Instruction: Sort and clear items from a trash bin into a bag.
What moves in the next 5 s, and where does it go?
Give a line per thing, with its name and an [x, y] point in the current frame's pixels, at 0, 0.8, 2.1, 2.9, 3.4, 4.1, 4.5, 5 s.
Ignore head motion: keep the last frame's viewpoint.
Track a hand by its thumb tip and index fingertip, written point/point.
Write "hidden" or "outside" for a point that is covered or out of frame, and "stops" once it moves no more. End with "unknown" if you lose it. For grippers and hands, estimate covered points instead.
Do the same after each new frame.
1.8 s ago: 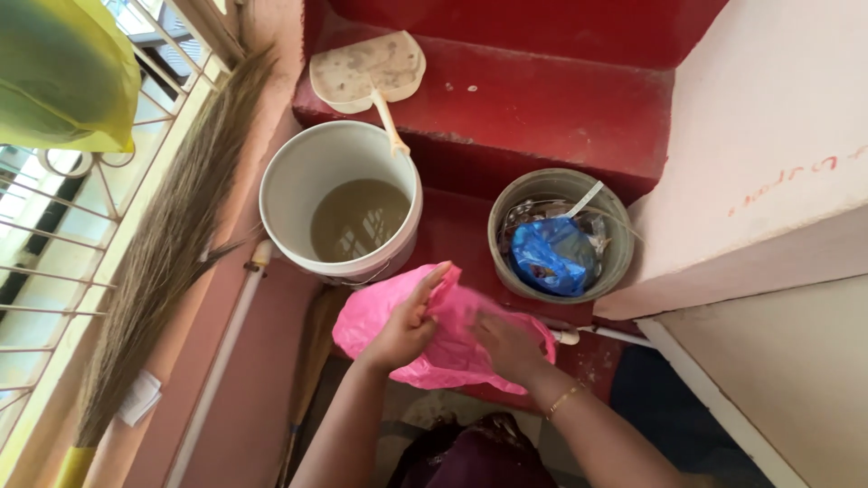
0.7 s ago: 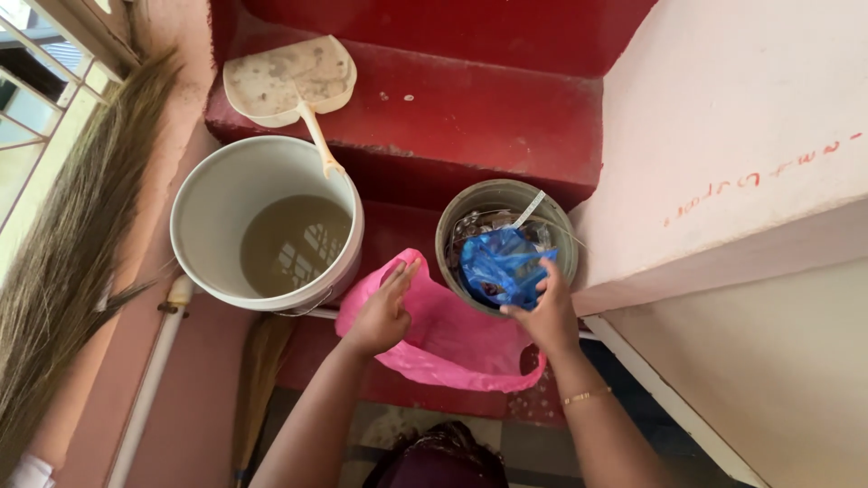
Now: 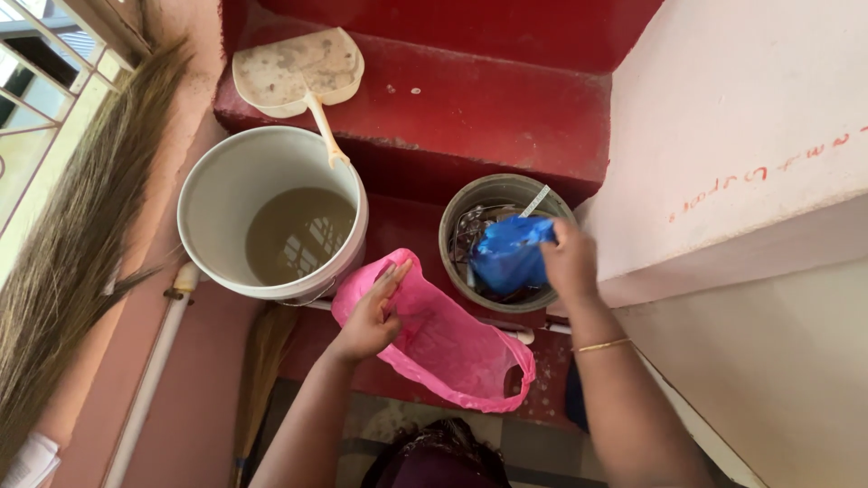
pink plastic bag: [437, 336] [427, 347] [429, 351] [425, 343] [407, 267] [396, 243] [406, 221] [408, 215]
blue plastic bag: [513, 255] [491, 284] [407, 354] [409, 334] [407, 303] [401, 242] [411, 236] [417, 228]
left hand: [391, 323]/[408, 263] [391, 326]/[408, 267] [396, 340]/[435, 281] [380, 330]/[421, 275] [403, 179]/[441, 149] [367, 249]/[362, 236] [379, 251]/[373, 212] [348, 232]/[344, 182]
right hand: [542, 239]/[547, 225] [529, 247]/[527, 237] [411, 346]/[412, 330] [478, 375]/[479, 333] [433, 331]/[437, 289] [436, 319]/[455, 272] [426, 270]/[424, 231] [453, 233]/[456, 206]

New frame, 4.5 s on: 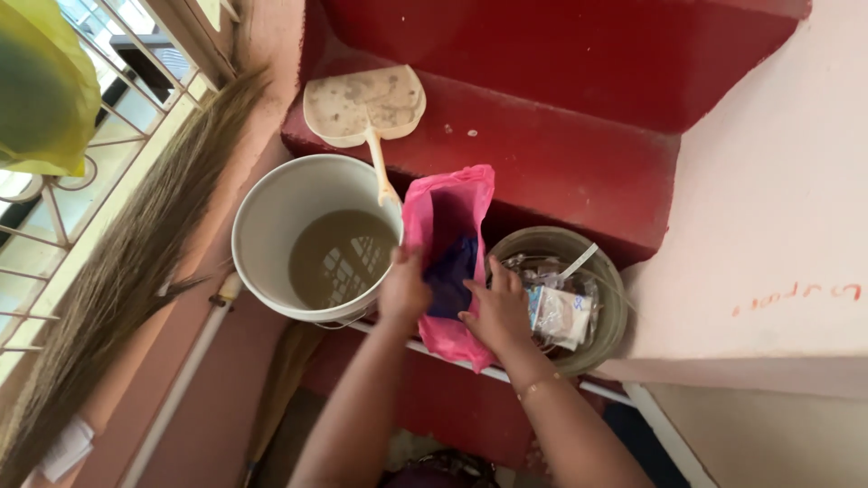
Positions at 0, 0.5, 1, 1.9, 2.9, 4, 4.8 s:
pink plastic bag: [449, 262] [450, 257] [441, 257] [447, 251] [445, 253] [437, 239] [437, 234]
clear packet with blue label: [559, 313] [559, 313] [559, 313] [544, 313] [558, 285] [418, 237] [418, 237]
bunch of thin broom straws: [607, 284] [607, 284] [607, 284] [607, 284] hidden hidden [575, 273]
left hand: [417, 287]/[416, 246] [390, 265]/[393, 217] [389, 256]/[397, 213] [390, 266]/[399, 208] [393, 271]/[396, 216] [384, 260]/[388, 207] [472, 291]/[476, 280]
right hand: [462, 316]/[466, 276] [494, 281]/[502, 253] [488, 269]/[497, 247] [572, 309]/[575, 290] [590, 278]/[589, 267] [585, 276]/[586, 263] [588, 289]/[584, 284]

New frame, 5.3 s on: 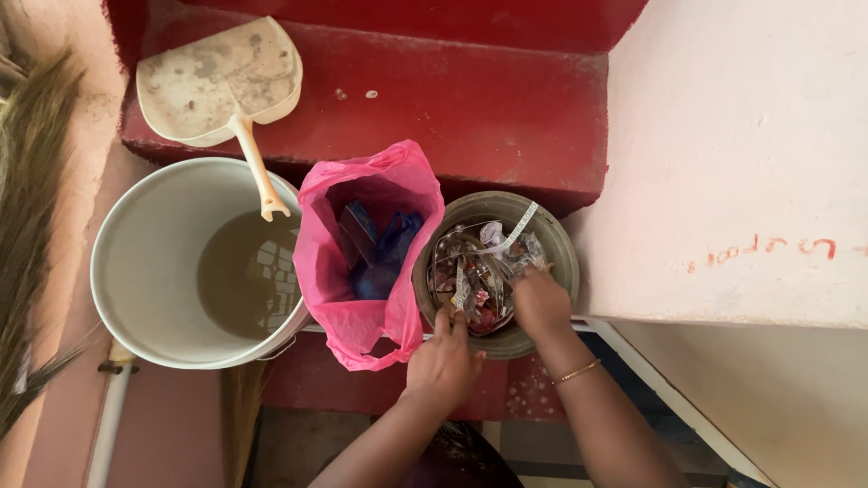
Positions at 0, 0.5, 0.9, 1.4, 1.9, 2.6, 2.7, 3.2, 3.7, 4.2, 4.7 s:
pink plastic bag: [368, 253] [368, 253] [369, 267] [357, 271] [358, 264] [369, 257] stops
bunch of thin broom straws: [511, 271] [536, 276] [412, 246] [349, 249] [375, 261] stops
left hand: [482, 354]/[458, 308] [428, 328]/[433, 320] [311, 287]/[304, 260] [294, 291]/[286, 246] [300, 285]/[286, 256] [470, 374]/[462, 371] [465, 357]/[453, 343] [451, 342]/[439, 326] [432, 388]/[426, 371] [505, 350]/[468, 319] [514, 345]/[489, 328]
right hand: [520, 291]/[510, 286] [576, 286]/[578, 289] [472, 252]/[473, 247] [378, 217]/[379, 222] [390, 231]/[389, 223] [556, 330]/[569, 300] [552, 326]/[559, 301] [494, 268]/[485, 254] [500, 283]/[499, 282] [511, 297]/[512, 287] [470, 303]/[498, 267]

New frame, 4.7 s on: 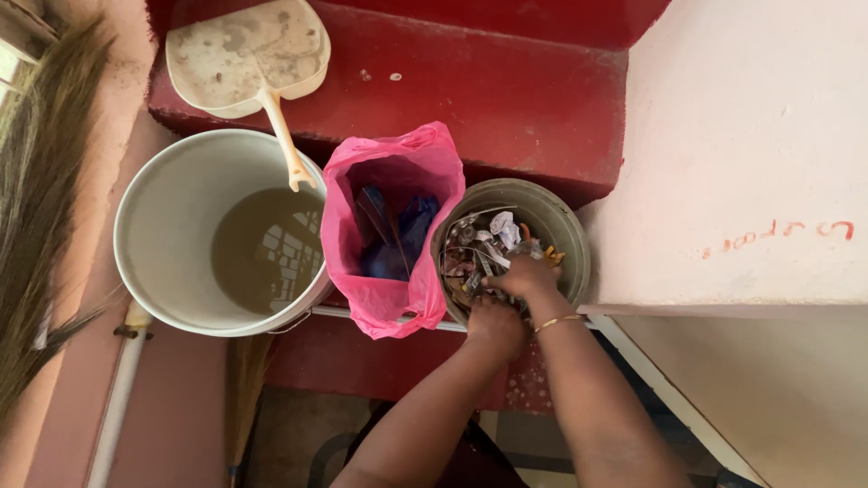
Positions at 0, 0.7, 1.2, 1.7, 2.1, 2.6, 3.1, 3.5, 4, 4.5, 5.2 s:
left hand: [527, 324]/[502, 307] [464, 367]/[459, 358] [462, 351]/[458, 331] [462, 357]/[450, 324] [463, 355]/[447, 313] [455, 356]/[441, 318] [477, 337]/[480, 322] [474, 256]/[468, 268] [457, 256]/[465, 268] [470, 249]/[487, 259] [489, 287]/[470, 267]
right hand: [484, 282]/[512, 250] [489, 283]/[493, 270] [466, 271]/[499, 262] [467, 288]/[489, 264] [464, 271]/[486, 257] [476, 267]/[488, 251] [502, 263]/[500, 268] [503, 264]/[507, 254] [486, 284]/[514, 247] [513, 261]/[519, 251] [533, 269]/[537, 255]

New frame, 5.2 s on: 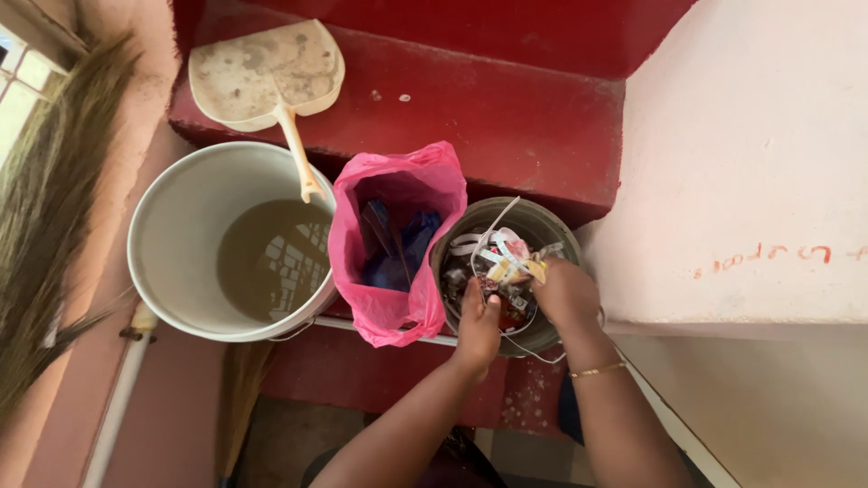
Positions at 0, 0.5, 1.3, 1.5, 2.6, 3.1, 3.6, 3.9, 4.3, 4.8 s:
pink plastic bag: [396, 243] [396, 243] [396, 243] [396, 243] [395, 246] [397, 242] [399, 239] [391, 239] [387, 240] [391, 261]
bundle of white straps and wrappers: [510, 263] [518, 261] [549, 265] [552, 259] [413, 226] [401, 203] [410, 216] [421, 221] [427, 241] [408, 261]
left hand: [492, 297]/[474, 278] [478, 317]/[462, 283] [455, 331]/[462, 301] [459, 325]/[463, 307] [404, 264]/[402, 264] [390, 265]/[393, 268] [394, 305]/[390, 296] [430, 333]/[405, 297] [406, 332]/[392, 295] [374, 319]/[353, 284]
right hand: [535, 281]/[540, 268] [556, 279]/[559, 272] [592, 284]/[600, 275] [599, 285]/[605, 273] [455, 239]/[456, 207] [418, 191]/[423, 192] [390, 228]/[395, 220] [379, 230]/[384, 214] [379, 240]/[383, 204] [394, 246]/[416, 247]

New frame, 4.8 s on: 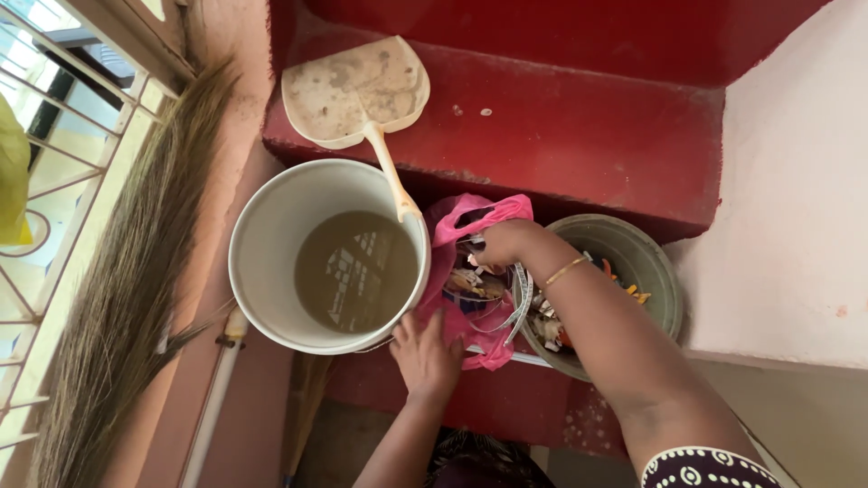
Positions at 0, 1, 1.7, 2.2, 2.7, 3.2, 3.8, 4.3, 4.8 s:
pink plastic bag: [472, 281] [481, 291] [481, 294] [478, 292] [473, 287] [481, 279] [489, 260] [472, 284] [481, 286]
bundle of white straps and wrappers: [488, 281] [488, 292] [480, 291] [480, 293] [486, 272] [480, 264] [486, 253] [479, 263] [468, 273]
left hand: [460, 340]/[438, 304] [449, 341]/[433, 301] [461, 359]/[426, 304] [453, 366]/[426, 305] [447, 392]/[432, 326] [456, 380]/[420, 311] [472, 352]/[453, 288] [430, 364]/[410, 298] [451, 371]/[428, 296]
right hand: [475, 265]/[495, 266] [523, 264]/[500, 251] [518, 289]/[482, 261] [518, 295]/[507, 296] [521, 258]/[515, 251] [515, 238]/[507, 232] [448, 287]/[447, 284] [457, 277]/[456, 266] [466, 280]/[476, 230]

